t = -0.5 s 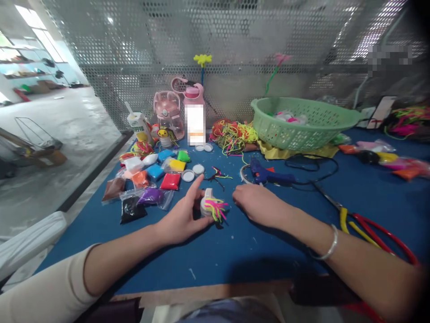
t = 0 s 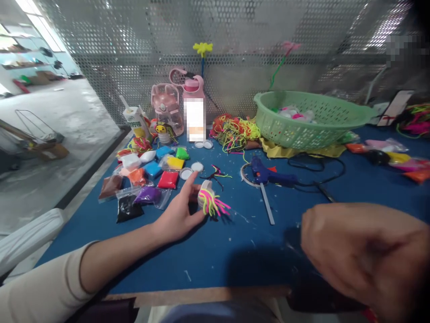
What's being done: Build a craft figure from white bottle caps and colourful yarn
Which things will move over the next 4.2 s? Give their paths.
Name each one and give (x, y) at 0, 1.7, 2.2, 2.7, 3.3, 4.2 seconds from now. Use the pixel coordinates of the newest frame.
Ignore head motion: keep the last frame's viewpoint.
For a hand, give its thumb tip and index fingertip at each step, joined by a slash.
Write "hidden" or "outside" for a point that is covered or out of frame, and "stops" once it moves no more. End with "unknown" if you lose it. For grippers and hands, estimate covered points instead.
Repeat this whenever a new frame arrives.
left hand: (207, 210)/(198, 171) (206, 191)/(202, 167) (203, 193)/(200, 166) outside outside/(254, 321) (199, 294)/(213, 249)

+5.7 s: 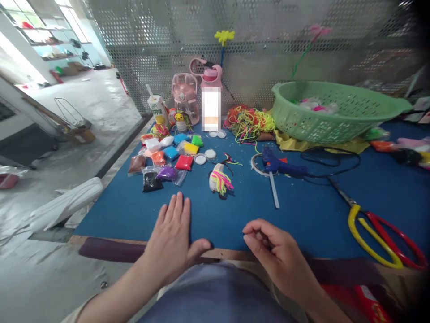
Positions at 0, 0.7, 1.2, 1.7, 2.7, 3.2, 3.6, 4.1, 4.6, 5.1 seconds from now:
small bunch of black, pink and yellow yarn scraps: (229, 161) (229, 161) (229, 161) (229, 161) (229, 161) (230, 160) hidden hidden hidden (244, 184)
white bottle cap: (210, 154) (210, 154) (210, 154) (210, 154) (210, 154) (208, 140) (205, 142) stops
left hand: (212, 249)/(196, 203) (153, 222)/(155, 201) unknown
right hand: (247, 235)/(244, 238) (199, 265)/(203, 215) outside/(123, 274) outside/(192, 317) (237, 148)/(231, 147) (232, 156)/(233, 160) unknown

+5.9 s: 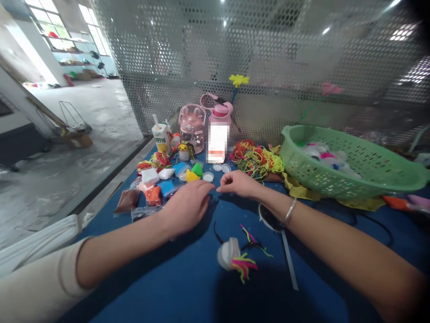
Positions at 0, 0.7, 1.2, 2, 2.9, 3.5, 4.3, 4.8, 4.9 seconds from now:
white bottle-cap figure with pink and yellow yarn hair: (234, 257) (231, 310) outside outside outside (226, 320) (251, 262) (252, 285) (254, 281)
left hand: (207, 199)/(215, 190) outside/(227, 249) outside/(238, 293) outside/(230, 271) outside/(230, 271) outside/(230, 269) (243, 281)/(235, 221) (184, 204)/(184, 203) (189, 200)/(188, 199)
right hand: (216, 189)/(222, 190) (226, 193)/(228, 186) (248, 198)/(244, 192) (219, 203)/(215, 191) (203, 212)/(195, 203) (223, 203)/(220, 207) (243, 276)/(236, 250) (247, 311)/(239, 269) (248, 309)/(240, 267)

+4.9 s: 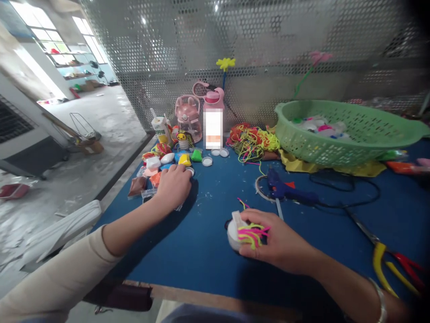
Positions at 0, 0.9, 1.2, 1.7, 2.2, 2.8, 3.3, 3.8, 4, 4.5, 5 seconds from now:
white bottle-cap figure with pink and yellow yarn hair: (244, 232) (278, 203) (275, 205) (282, 204) (287, 201) (279, 211) (272, 220) (255, 222) (244, 236) (221, 224) (226, 213)
left hand: (189, 180)/(188, 180) (216, 203)/(201, 180) (211, 222)/(219, 200) (227, 194)/(224, 177) (213, 227)/(203, 192) (199, 297)/(212, 254) outside/(188, 314) (160, 284)/(159, 260) (178, 259)/(177, 248) (204, 237)/(205, 189) (230, 228)/(217, 183)
right hand: (238, 251)/(234, 226) (265, 221)/(259, 205) (262, 222)/(257, 207) (266, 221)/(262, 206) (273, 220)/(267, 202) (268, 235)/(262, 213) (262, 243)/(258, 223) (245, 240)/(246, 223) (238, 249)/(232, 225) (221, 235)/(219, 201) (283, 181)/(286, 186)

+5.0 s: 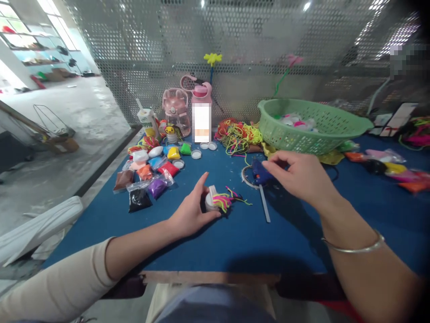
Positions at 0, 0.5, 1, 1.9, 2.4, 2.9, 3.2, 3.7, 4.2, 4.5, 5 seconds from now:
blue hot glue gun: (262, 173) (263, 175) (271, 170) (284, 155) (276, 172) (268, 188) (267, 189) (268, 189) (267, 193) (284, 180) (266, 178)
left hand: (220, 213)/(207, 173) (232, 172)/(239, 172) (245, 178)/(247, 179) (216, 160)/(224, 155) (221, 215)/(210, 177) (219, 213)/(211, 177) (220, 214)/(212, 178) (220, 213)/(213, 179) (219, 213)/(212, 178) (219, 212)/(211, 177) (216, 216)/(214, 180)
right hand: (265, 167)/(268, 172) (276, 184)/(265, 169) (281, 176)/(270, 165) (288, 163)/(274, 169) unknown

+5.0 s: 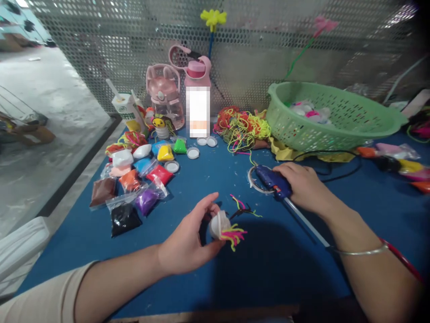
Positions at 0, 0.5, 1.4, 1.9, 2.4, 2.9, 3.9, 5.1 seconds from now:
white bottle-cap figure with pink and yellow yarn hair: (224, 230) (227, 239) (193, 189) (228, 221) (228, 226) stops
small bunch of black, pink and yellow yarn scraps: (241, 207) (235, 201) (244, 200) (244, 200) (242, 200) (247, 195) (248, 202) hidden
short black yarn strand: hidden hidden hidden hidden hidden hidden (241, 191) (238, 226)
left hand: (223, 241)/(218, 195) (220, 250)/(222, 200) (201, 208)/(167, 156) (226, 236)/(214, 187) (203, 218)/(205, 188) (217, 196)/(218, 179) (241, 175)/(236, 179) (213, 213)/(207, 189)
right hand: (287, 184)/(272, 173) (251, 215)/(231, 205) (252, 233)/(229, 225) (249, 190)/(243, 189) (249, 214)/(251, 214) (253, 192)/(256, 194) (256, 200)/(255, 201) (243, 231)/(240, 233)

